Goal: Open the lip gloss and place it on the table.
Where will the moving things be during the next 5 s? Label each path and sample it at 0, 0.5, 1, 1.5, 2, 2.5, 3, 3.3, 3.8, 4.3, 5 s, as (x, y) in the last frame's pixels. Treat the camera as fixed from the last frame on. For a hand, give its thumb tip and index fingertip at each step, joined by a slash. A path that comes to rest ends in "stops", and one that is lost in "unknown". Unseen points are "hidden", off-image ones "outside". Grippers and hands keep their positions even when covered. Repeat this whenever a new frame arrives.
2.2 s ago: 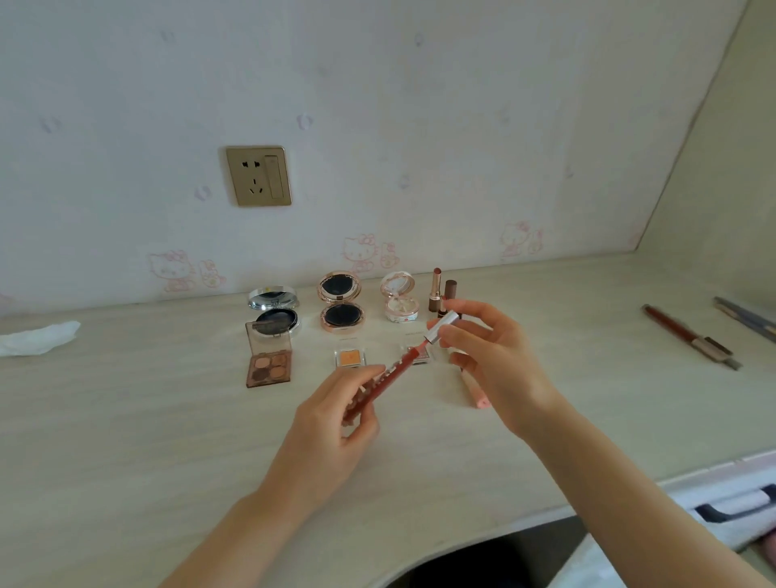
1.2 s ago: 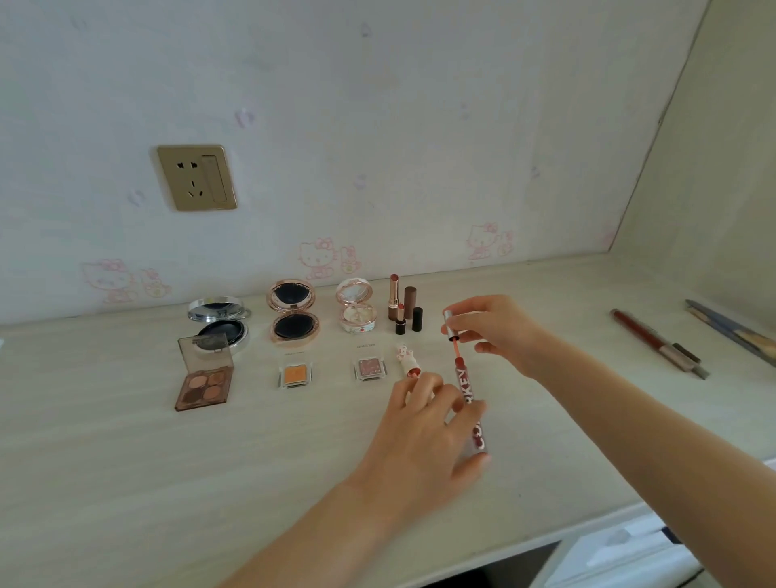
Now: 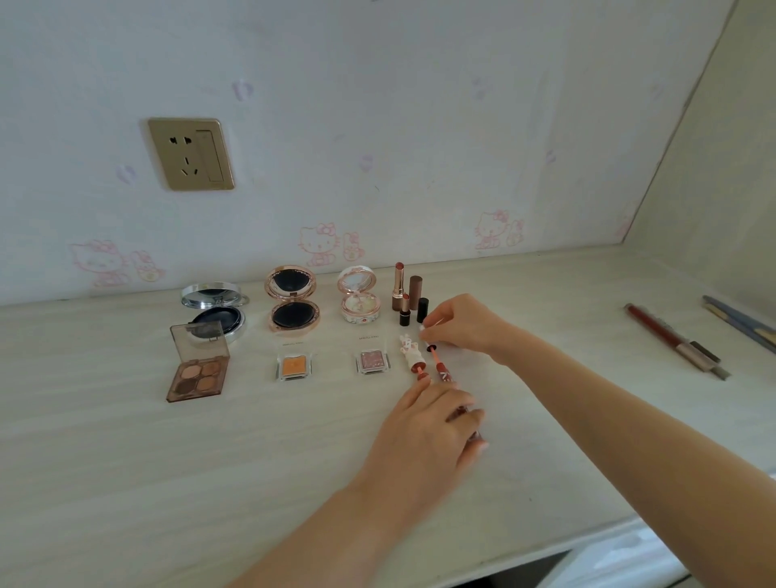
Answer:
red lip gloss with white lettering and white cap: (445, 377) (432, 359) (447, 399) stops
dark red lip gloss with gold cap: (666, 335) (666, 335) (666, 335) (679, 339) (664, 346) (637, 321) (507, 321) (392, 360) (311, 395) (302, 405) (306, 410)
left hand: (481, 445)/(482, 420) (485, 412)/(490, 391) (598, 350)/(606, 342) (646, 332)/(667, 315) (643, 329)/(652, 329) (620, 316)/(618, 313) (482, 334)/(486, 314) (368, 377)/(366, 366) (294, 414)/(290, 398) (289, 419)/(287, 405) (284, 414)/(290, 392)
right hand: (421, 333)/(423, 327) (509, 347)/(503, 335) (684, 372)/(669, 353) (704, 354)/(695, 346) (683, 352)/(688, 351) (679, 328)/(672, 328) (561, 306)/(557, 332) (445, 334)/(441, 366) (348, 367)/(338, 384) (334, 387)/(323, 386) (322, 415)/(326, 402)

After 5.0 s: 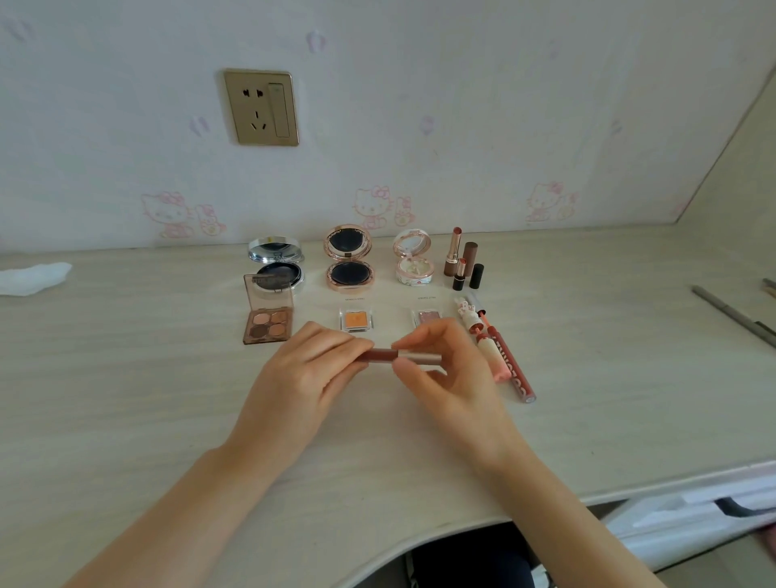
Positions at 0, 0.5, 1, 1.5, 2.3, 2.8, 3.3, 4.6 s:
dark red lip gloss with gold cap: (383, 355) (383, 357) (384, 353) (381, 349) (435, 343) (574, 332) (559, 339) (510, 328)
left hand: (365, 357)/(366, 338) (364, 360)/(367, 340) (361, 356)/(365, 336) (356, 353)/(356, 333) (416, 383)/(433, 333) (592, 413)/(583, 354) (593, 397)/(573, 363) (571, 395)/(551, 383)
right hand: (400, 360)/(404, 349) (405, 347)/(405, 344) (413, 346)/(406, 348) (412, 348)/(415, 332) (491, 284)/(482, 263) (565, 253)/(547, 242) (532, 287)/(516, 288) (478, 293)/(477, 293)

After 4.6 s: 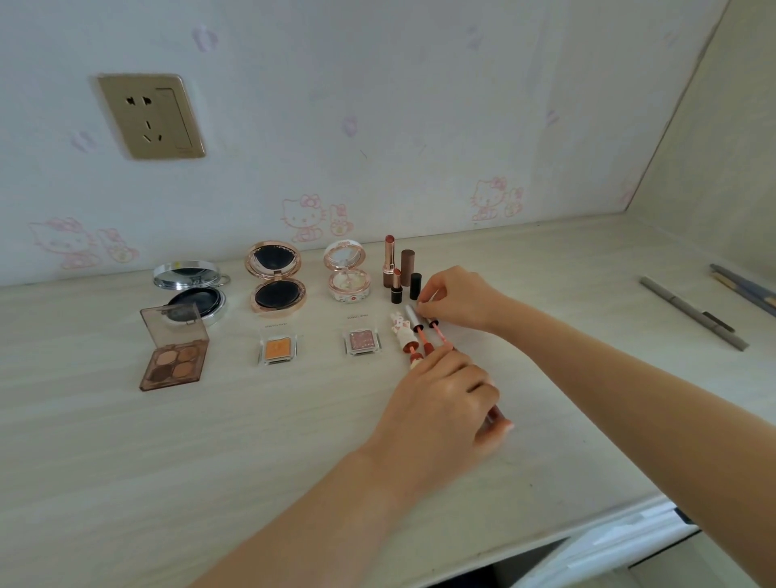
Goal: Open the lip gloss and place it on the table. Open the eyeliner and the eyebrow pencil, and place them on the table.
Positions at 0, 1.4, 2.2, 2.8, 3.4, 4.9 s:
dark red lip gloss with gold cap: (446, 344) (472, 378) stops
white eyeliner pen: (684, 304) (684, 304) (694, 302) (707, 292) (665, 291) (276, 387)
dark eyeliner cap: (718, 321) (718, 321) (719, 309) (721, 300) (698, 303) (305, 383)
left hand: (508, 418)/(489, 404) (650, 345)/(635, 351) (665, 285)/(693, 280) (689, 286)/(695, 275) (653, 283)/(649, 280) (258, 397)/(267, 385)
right hand: (417, 305)/(416, 304) (746, 369)/(726, 347) (725, 307)/(723, 310) (751, 307)/(739, 296) (703, 303)/(700, 302) (320, 368)/(310, 375)

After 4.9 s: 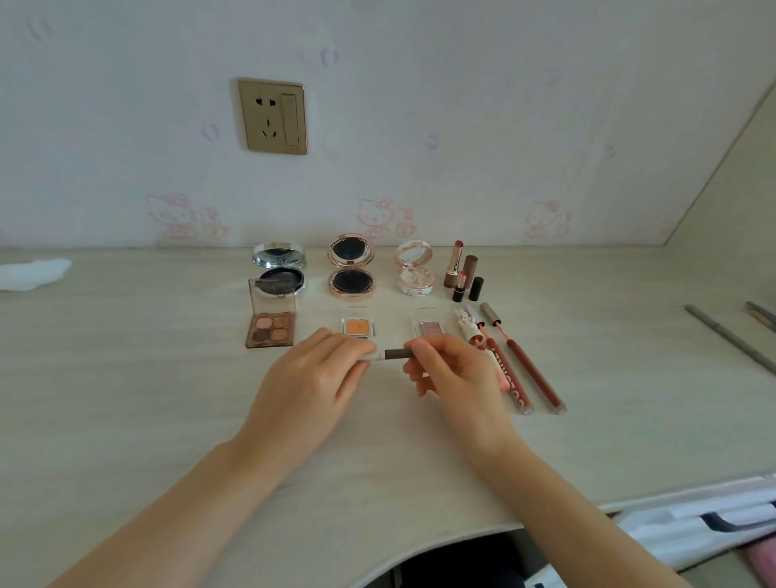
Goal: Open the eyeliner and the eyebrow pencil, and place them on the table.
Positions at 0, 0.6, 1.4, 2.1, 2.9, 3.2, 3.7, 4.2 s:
white eyeliner pen: (373, 355) (365, 365) (344, 370) (338, 333) (507, 367) (559, 362) (553, 373) (548, 366)
dark eyeliner cap: (399, 354) (386, 359) (379, 363) (413, 347) (564, 333) (595, 345) (589, 353) (584, 359)
left hand: (365, 359)/(368, 352) (379, 368)/(353, 378) (380, 381)/(333, 379) (313, 352)/(334, 327) (526, 374)/(533, 361) (586, 361)/(579, 347) (595, 370)/(566, 350) (582, 399)/(573, 376)
right hand: (414, 343)/(403, 348) (384, 359)/(383, 356) (383, 368)/(375, 349) (416, 354)/(406, 335) (561, 340)/(555, 322) (594, 348)/(587, 334) (587, 353)/(580, 336) (592, 364)/(572, 340)

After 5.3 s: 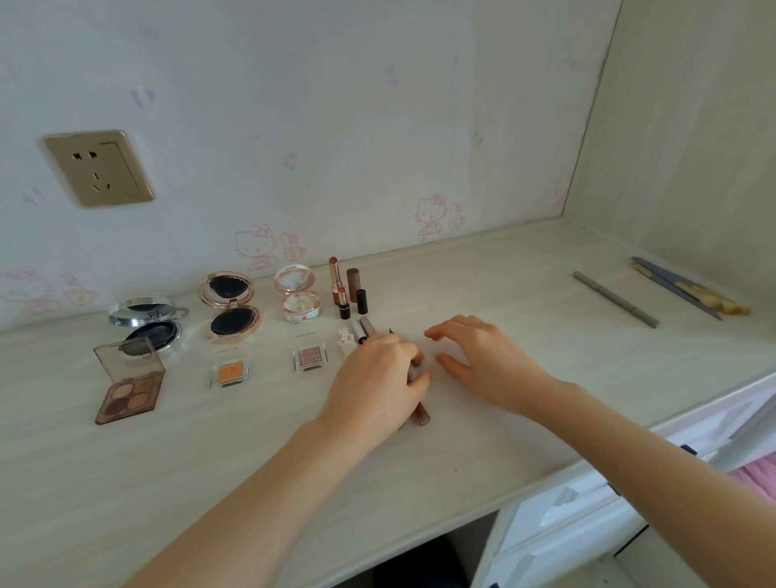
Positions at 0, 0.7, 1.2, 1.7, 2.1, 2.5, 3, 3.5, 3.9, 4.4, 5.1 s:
white eyeliner pen: (393, 335) (399, 366) stops
gray eyebrow pencil: (615, 299) (615, 299) (619, 302) (604, 307) (567, 288) (426, 319) (246, 384) (214, 412) (201, 428) (182, 442) (183, 437)
gray eyebrow pencil cap: (647, 319) hidden hidden (640, 313) (607, 295) (467, 329) (249, 399) (217, 419) (189, 433) (181, 443) (194, 434)
left hand: (430, 362)/(424, 352) (551, 305)/(562, 292) (578, 290)/(614, 278) (569, 285)/(581, 289) (526, 271)/(540, 276) (399, 316)/(409, 310) (206, 398)/(216, 384) (184, 431)/(184, 413) (200, 440)/(202, 429) (203, 436)/(203, 433) (191, 444)/(181, 444)
right hand: (438, 351)/(424, 328) (610, 313)/(596, 298) (633, 310)/(634, 309) (631, 310)/(629, 313) (602, 297)/(595, 297) (471, 322)/(465, 319) (284, 384)/(281, 374) (255, 413)/(245, 404) (246, 409)/(241, 405) (242, 421)/(228, 417) (252, 418)/(239, 405)

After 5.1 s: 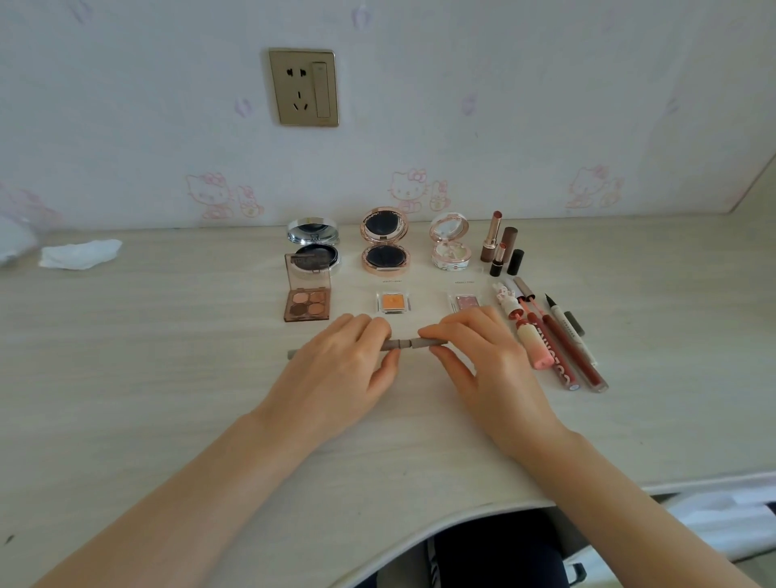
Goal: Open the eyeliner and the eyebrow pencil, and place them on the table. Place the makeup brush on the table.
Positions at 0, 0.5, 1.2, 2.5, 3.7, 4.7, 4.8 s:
gray eyebrow pencil: (378, 347) (372, 326) (513, 351) (595, 350) (556, 302) (544, 316) (544, 316)
gray eyebrow pencil cap: (427, 342) (462, 314) (581, 314) (629, 336) hidden (552, 319) (552, 319)
left hand: (391, 353)/(377, 352) (366, 337)/(379, 324) (555, 325)/(534, 350) (650, 390)/(635, 358) (651, 357)/(637, 332) outside outside
right hand: (439, 344)/(429, 330) (467, 324)/(462, 306) (595, 317)/(596, 299) (652, 344)/(640, 320) (658, 326)/(641, 299) outside outside

